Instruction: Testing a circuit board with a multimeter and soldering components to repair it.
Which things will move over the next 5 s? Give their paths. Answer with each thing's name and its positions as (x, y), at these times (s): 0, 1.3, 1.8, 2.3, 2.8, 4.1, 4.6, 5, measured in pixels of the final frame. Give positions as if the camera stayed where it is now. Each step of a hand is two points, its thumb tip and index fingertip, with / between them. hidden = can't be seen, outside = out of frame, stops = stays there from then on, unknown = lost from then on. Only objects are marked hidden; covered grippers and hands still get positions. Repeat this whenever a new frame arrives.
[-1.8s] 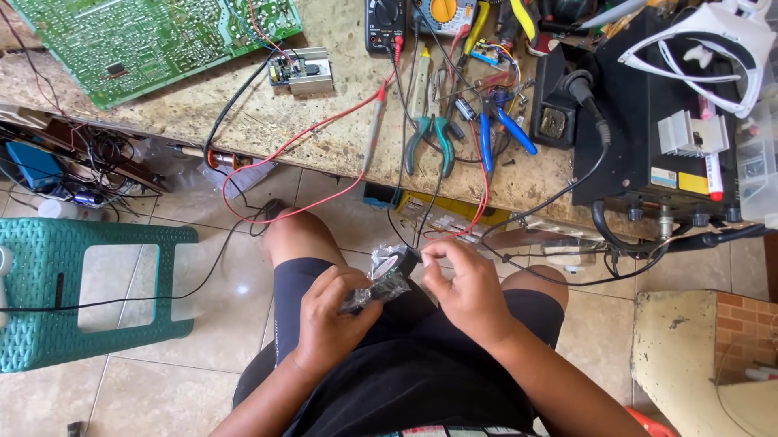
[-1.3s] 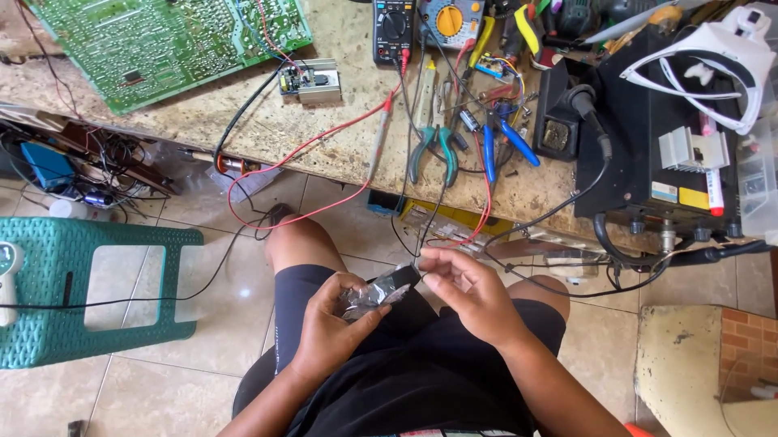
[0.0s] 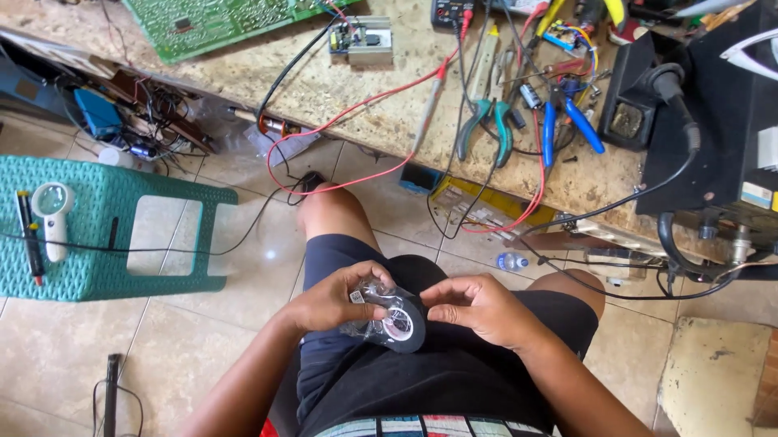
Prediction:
black electrical tape roll: (400, 323) (383, 293) (374, 285) (386, 280) (385, 278) (373, 274) (382, 282) (382, 263)
clear plastic wrapper: (370, 310) (347, 265) (353, 251) (357, 253) (355, 253) (353, 251) (353, 252) (350, 237)
left hand: (387, 319)/(391, 289) (418, 327)/(382, 253) (389, 294)/(374, 280) (395, 293)/(383, 287) (398, 294)/(387, 287) (383, 279)/(378, 301) (386, 295)/(378, 280) (370, 294)/(353, 246)
right hand: (426, 313)/(420, 297) (403, 270)/(404, 274) (386, 282)/(388, 285) (409, 274)/(412, 280) (408, 285)/(414, 286) (386, 278)/(388, 282) (397, 294)/(398, 260) (398, 274)/(395, 260)

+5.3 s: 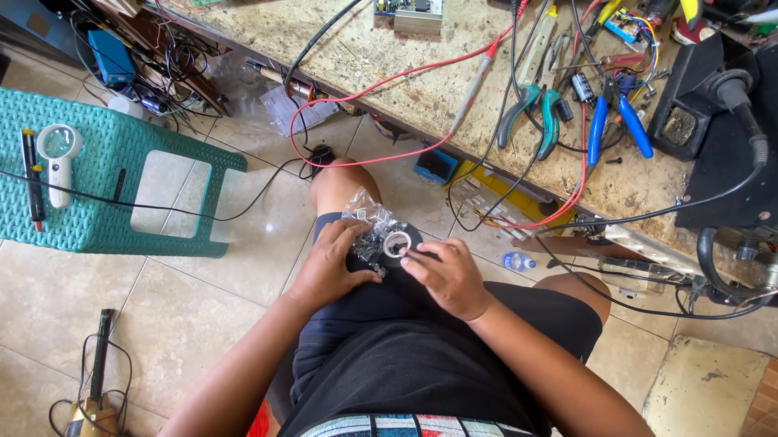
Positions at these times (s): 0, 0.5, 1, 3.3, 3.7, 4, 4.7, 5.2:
black electrical tape roll: (397, 245) (396, 247) (521, 313) hidden hidden hidden hidden hidden
clear plastic wrapper: (367, 222) (369, 228) (477, 279) hidden hidden hidden hidden hidden
small strip of black tape: hidden hidden hidden hidden (529, 263) (417, 262) (238, 142) (174, 36)
thin red and black twisted wire: hidden hidden hidden hidden hidden outside outside (150, 5)
left hand: (380, 283)/(371, 228) (382, 259)/(385, 237) (468, 282)/(475, 266) (509, 318)/(525, 303) (321, 181)/(324, 173) (147, 25)/outside (143, 47)/(153, 36) (152, 54)/(163, 51)
right hand: (414, 263)/(403, 261) (405, 252)/(422, 228) (516, 336)/(571, 299) (674, 321)/(659, 314) (532, 281)/(528, 265) (422, 279)/(423, 261) (242, 150)/(241, 140) (159, 58)/(178, 29)

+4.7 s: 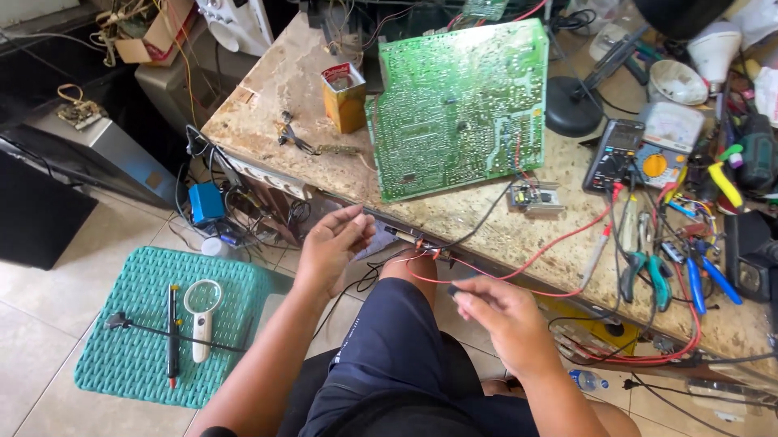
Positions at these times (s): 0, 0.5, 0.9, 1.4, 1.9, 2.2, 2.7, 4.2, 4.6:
small strip of black tape: (452, 291) (393, 213) (386, 215) (416, 218) (390, 213) (381, 211) (368, 204) stops
left hand: (362, 219)/(361, 209) (366, 223)/(363, 218) (373, 226)/(368, 225) (369, 213)/(381, 210) (380, 223)/(373, 218) (375, 220)/(367, 213) (362, 219)/(348, 201) (357, 215)/(346, 209) (355, 214)/(354, 207)
right hand: (461, 299)/(451, 289) (384, 229)/(393, 208) (366, 253)/(402, 215) (385, 252)/(416, 215) (376, 250)/(402, 212) (391, 219)/(390, 211) (368, 209)/(369, 202) (363, 213)/(380, 196) (359, 213)/(376, 198)

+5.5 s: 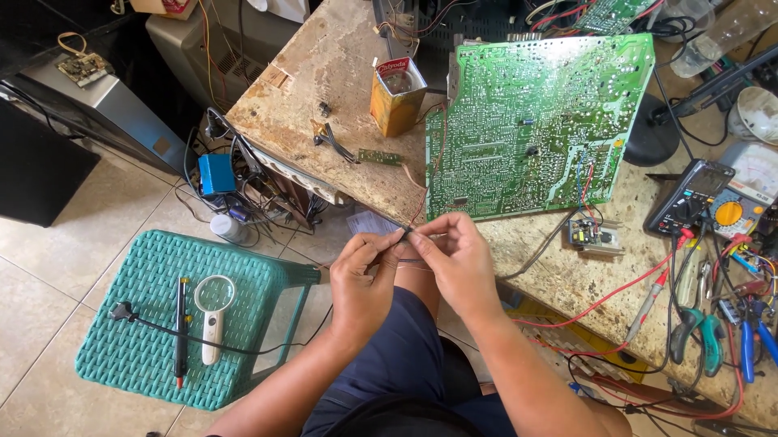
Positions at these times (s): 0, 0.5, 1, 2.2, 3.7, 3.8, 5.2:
thin red and black twisted wire: (422, 200) (422, 201) (428, 199) (418, 201) (474, 207) (485, 192) (497, 163)
left hand: (399, 245)/(398, 232) (407, 252)/(385, 259) (400, 257)/(389, 261) (406, 253)/(387, 259) (481, 245)/(471, 236) (493, 229)/(488, 218) (557, 205)/(565, 198)
right hand: (413, 239)/(428, 232) (420, 234)/(404, 243) (383, 237)/(395, 239) (410, 235)/(404, 246) (522, 270)/(516, 263) (534, 248)/(520, 237) outside

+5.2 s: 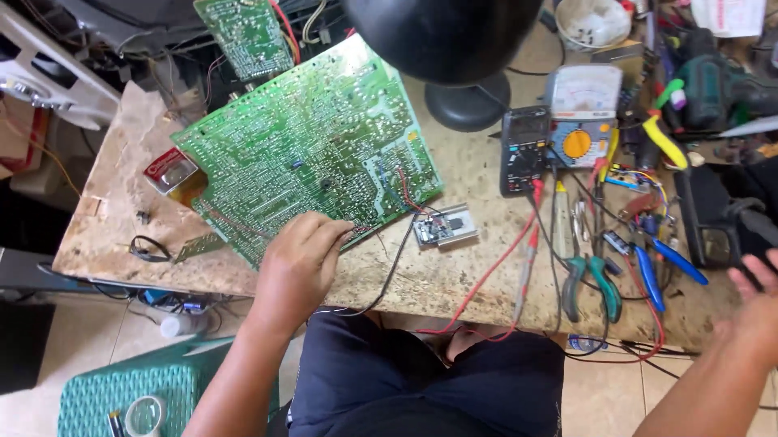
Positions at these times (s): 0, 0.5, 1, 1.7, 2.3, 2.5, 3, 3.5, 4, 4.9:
thin red and black twisted wire: (249, 231) (247, 229) (247, 225) (248, 215) (250, 216) (249, 217) (249, 217) (250, 216) (250, 216) (282, 220)
soldering iron: (756, 221) (692, 191) (478, 185) (445, 206) (441, 206) (440, 206) (439, 205) (437, 202) (455, 198) (480, 196)
left hand: (344, 236)/(348, 226) (349, 213)/(345, 210) (343, 191)/(338, 189) (341, 180)/(335, 188) (340, 178)/(334, 184) (339, 178)/(333, 183) (339, 179)/(333, 181) (339, 178)/(332, 180) (338, 177)/(332, 181) (392, 245)/(394, 246)
right hand: outside/(771, 259) (705, 246)/(690, 239) (492, 195)/(490, 180) (448, 218)/(447, 200) (443, 216)/(441, 200) (443, 216)/(442, 199) (444, 214)/(443, 197) (439, 211)/(436, 195) (463, 210)/(460, 195) (488, 203)/(486, 190)

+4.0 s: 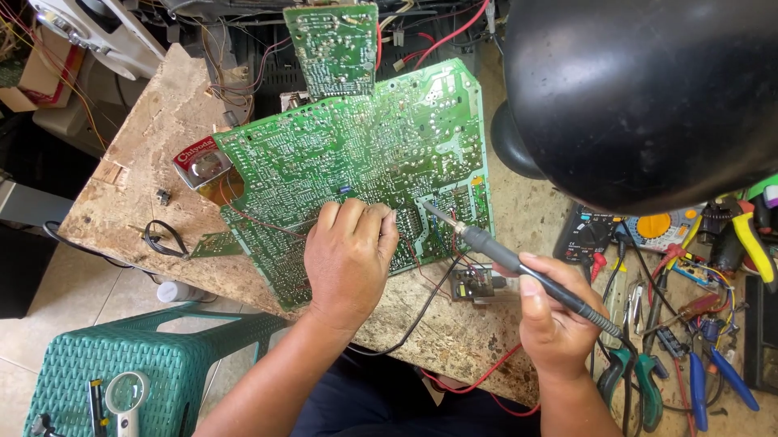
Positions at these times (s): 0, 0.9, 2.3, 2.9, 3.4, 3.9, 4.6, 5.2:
thin red and black twisted wire: (283, 228) (316, 238) (286, 208) (285, 211) (285, 210) (286, 212) (285, 210) (305, 219)
soldering iron: (517, 263) (545, 268) (508, 251) (495, 250) (495, 249) (497, 248) (532, 245) outside
left hand: (392, 212)/(383, 213) (430, 291)/(431, 293) (383, 214)/(377, 210) (382, 213)/(377, 212) (382, 213)/(373, 211) (383, 214)/(374, 212) (385, 222)/(378, 211) (173, 238)/(183, 203)
right hand: (526, 284)/(525, 263) (557, 283)/(555, 264) (511, 265)/(517, 250) (498, 263)/(504, 247) (496, 258)/(500, 244) (499, 258)/(502, 245) (542, 258)/(548, 244) outside

